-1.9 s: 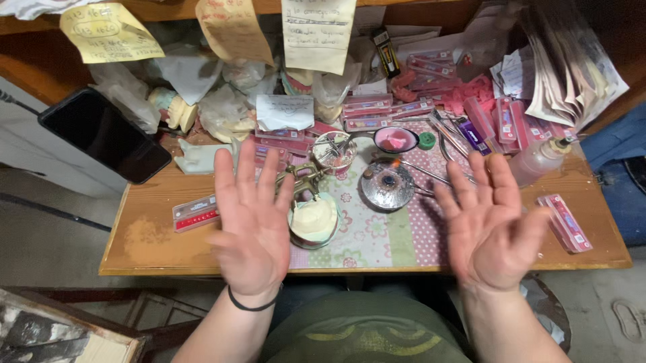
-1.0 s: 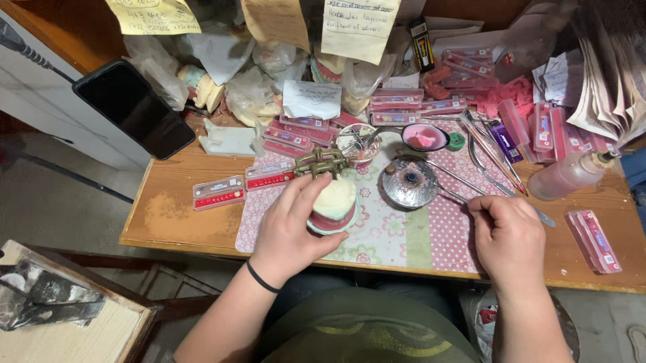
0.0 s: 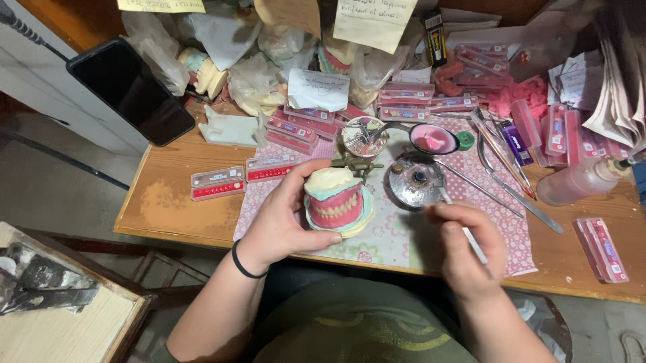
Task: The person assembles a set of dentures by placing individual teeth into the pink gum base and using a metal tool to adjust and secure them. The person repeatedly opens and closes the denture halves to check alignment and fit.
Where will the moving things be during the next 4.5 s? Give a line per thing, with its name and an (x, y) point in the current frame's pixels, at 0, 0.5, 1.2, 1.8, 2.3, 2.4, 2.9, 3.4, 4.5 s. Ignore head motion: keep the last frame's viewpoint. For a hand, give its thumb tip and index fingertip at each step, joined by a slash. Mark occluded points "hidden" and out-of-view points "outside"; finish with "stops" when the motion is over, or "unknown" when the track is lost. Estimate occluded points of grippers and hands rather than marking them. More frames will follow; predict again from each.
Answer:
denture model on hinged articulator: (338, 199) (332, 202) (334, 204) (329, 195) (347, 186) (348, 186) (347, 187) (352, 188) (354, 192)
metal wax carving tool: (465, 232) (389, 221) (389, 221) (465, 202) (470, 200) (469, 199) (470, 194) (484, 192) (488, 177)
left hand: (340, 239)/(327, 166) (340, 239)/(322, 167) (338, 258)/(324, 167) (340, 240)/(309, 164) (361, 234)/(320, 159) (361, 235)/(321, 160) (358, 234)/(321, 160) (360, 238)/(326, 162) (362, 241)/(329, 165)
right hand: (449, 227)/(439, 211) (353, 246)/(382, 216) (360, 244)/(383, 219) (459, 197)/(451, 180) (461, 197)/(459, 189) (473, 192)/(457, 187) (472, 192)/(466, 188) (501, 190)/(479, 188) (508, 178)/(489, 175)

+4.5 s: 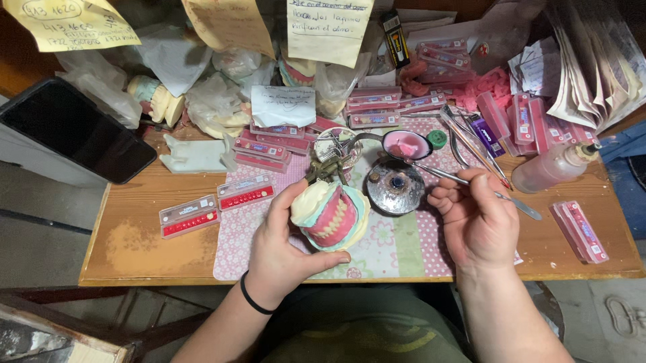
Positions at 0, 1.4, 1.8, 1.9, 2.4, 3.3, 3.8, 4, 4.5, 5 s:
metal wax carving tool: (460, 180) (404, 225) (406, 225) (408, 224) (411, 244) (389, 268) (442, 201) (444, 202) (447, 205) (448, 205)
right hand: (479, 176)/(461, 175) (423, 227)/(408, 223) (423, 229)/(408, 224) (422, 226)/(409, 221) (421, 254)/(410, 241) (384, 291)/(382, 268) (454, 195)/(444, 196) stops

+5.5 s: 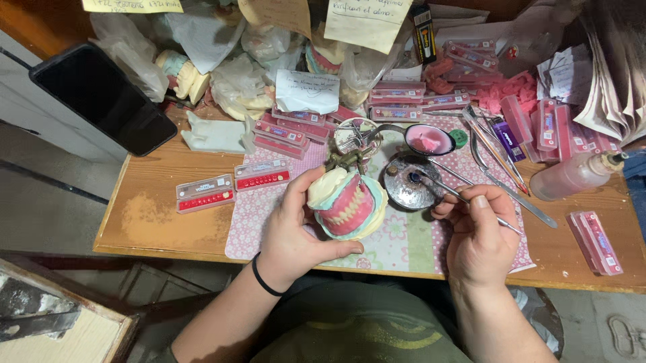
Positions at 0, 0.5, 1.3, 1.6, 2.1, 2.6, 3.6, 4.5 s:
denture model on hinged articulator: (347, 200) (345, 200) (346, 200) (346, 200) (346, 201) (345, 199) (331, 213) (335, 208)
metal wax carving tool: (469, 204) (422, 232) (422, 232) (414, 236) (404, 256) (412, 265) (383, 210) (383, 209)
left hand: (356, 249)/(319, 170) (357, 250)/(318, 170) (356, 249)/(319, 170) (357, 250)/(319, 171) (360, 248)/(318, 173) (359, 247)/(318, 171) (335, 251)/(325, 188) (352, 232)/(339, 173)
right hand: (476, 197)/(466, 196) (434, 241)/(418, 228) (430, 241)/(414, 225) (418, 249)/(407, 228) (397, 279)/(395, 250) (406, 292)/(400, 259) (337, 251)/(372, 224) (338, 248)/(373, 219)

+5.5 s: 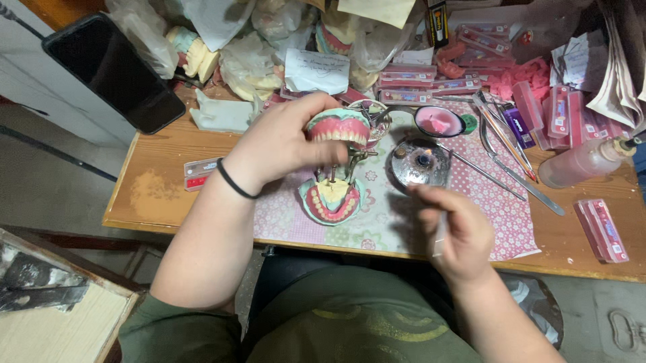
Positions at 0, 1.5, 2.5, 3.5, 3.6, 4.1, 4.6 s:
denture model on hinged articulator: (335, 166) (345, 158) stops
metal wax carving tool: (441, 224) (470, 187) (471, 191) (378, 217) stops
left hand: (356, 157)/(343, 117) (362, 151)/(352, 105) (362, 148)/(353, 105) (364, 149)/(359, 109) stops
right hand: (416, 213)/(420, 194) (469, 193)/(466, 182) (473, 192)/(463, 185) (390, 244)/(375, 225) stops

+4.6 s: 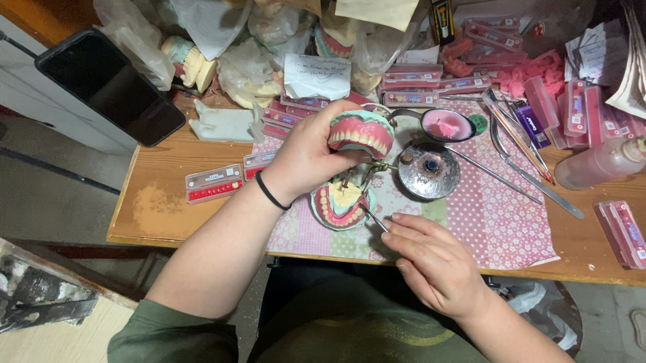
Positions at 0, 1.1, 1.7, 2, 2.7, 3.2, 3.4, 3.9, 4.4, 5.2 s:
metal wax carving tool: (387, 230) (447, 217) (508, 164) (502, 158) (440, 206) (417, 232) (416, 233) (422, 239) (421, 236) (417, 240)
right hand: (403, 263)/(386, 238) (458, 235)/(449, 211) (520, 160)/(504, 156) (522, 158)/(503, 151) (464, 211)/(447, 204) (425, 243)/(415, 230) (423, 245)/(413, 232) (426, 245)/(413, 236) (426, 246)/(414, 234) (422, 249)/(409, 237)

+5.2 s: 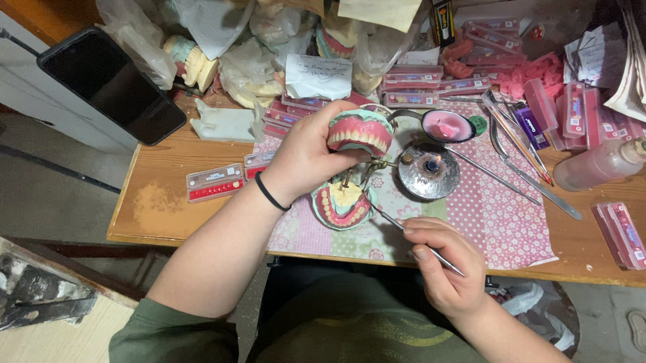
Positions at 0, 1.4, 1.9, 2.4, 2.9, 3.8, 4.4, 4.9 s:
metal wax carving tool: (417, 240) (418, 237) (534, 189) (545, 186) (467, 190) (460, 186) stops
left hand: (371, 158)/(362, 114) (372, 158)/(363, 115) (370, 158)/(361, 112) (363, 161)/(360, 104) (246, 143)/(240, 111) (224, 190)/(222, 195) (234, 188)/(227, 193) (359, 259)/(366, 252)
right hand: (421, 249)/(409, 237) (425, 245)/(413, 235) (535, 185)/(523, 179) (533, 219)/(530, 167) (486, 201)/(481, 196) (456, 198)/(459, 193) (450, 204)/(449, 202) (380, 272)/(365, 251)

